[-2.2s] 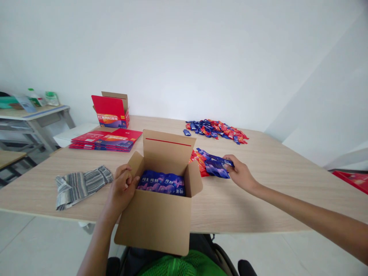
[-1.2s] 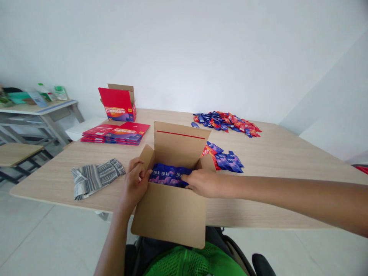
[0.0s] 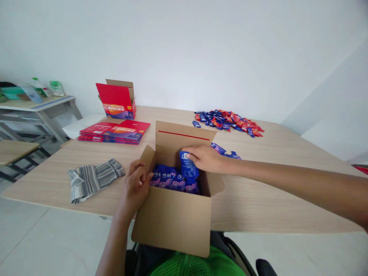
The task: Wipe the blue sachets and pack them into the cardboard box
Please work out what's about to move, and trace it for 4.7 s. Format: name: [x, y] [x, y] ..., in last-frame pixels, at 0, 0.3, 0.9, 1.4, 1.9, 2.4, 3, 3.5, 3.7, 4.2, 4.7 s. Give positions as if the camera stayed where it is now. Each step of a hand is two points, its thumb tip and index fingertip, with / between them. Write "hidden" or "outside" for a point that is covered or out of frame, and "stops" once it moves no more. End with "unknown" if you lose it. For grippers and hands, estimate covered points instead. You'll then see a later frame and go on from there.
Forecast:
blue sachets: [189, 166] [192, 171] [191, 181] [186, 183] [186, 182] [186, 182] [190, 180] stops
bunch of blue sachets: [233, 156] [233, 156] [233, 156] [233, 156] [233, 156] [233, 156] [233, 156] [235, 162] [236, 164] [235, 198] [221, 202]
right hand: [188, 155]/[180, 152] [188, 162]/[186, 163] [185, 175]/[182, 170] [191, 191]/[178, 178] unknown

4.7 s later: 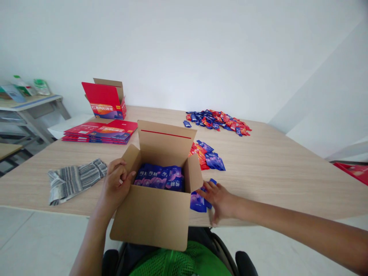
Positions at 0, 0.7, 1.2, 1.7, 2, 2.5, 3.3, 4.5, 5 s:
bunch of blue sachets: [201, 199] [199, 192] [199, 195] [212, 199] [221, 191] [153, 167] [152, 171] [152, 174] [143, 177]
right hand: [215, 226]/[193, 190] [201, 199]/[197, 192] [199, 201]/[197, 190] [203, 194]/[204, 186] [213, 182]/[218, 178] [172, 167]/[174, 140] [158, 168]/[158, 164] [157, 168]/[154, 157] [149, 174]/[146, 171]

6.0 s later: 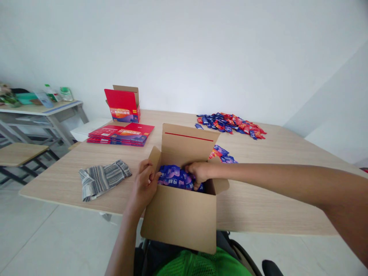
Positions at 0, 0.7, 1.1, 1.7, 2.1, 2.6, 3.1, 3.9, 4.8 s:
right hand: [196, 192]/[187, 176] [176, 189]/[166, 175] [170, 171]/[162, 171] [179, 186]/[173, 170] [191, 194]/[183, 176] [183, 190]/[175, 175] [191, 177]/[187, 175] [198, 189]/[187, 189] unknown

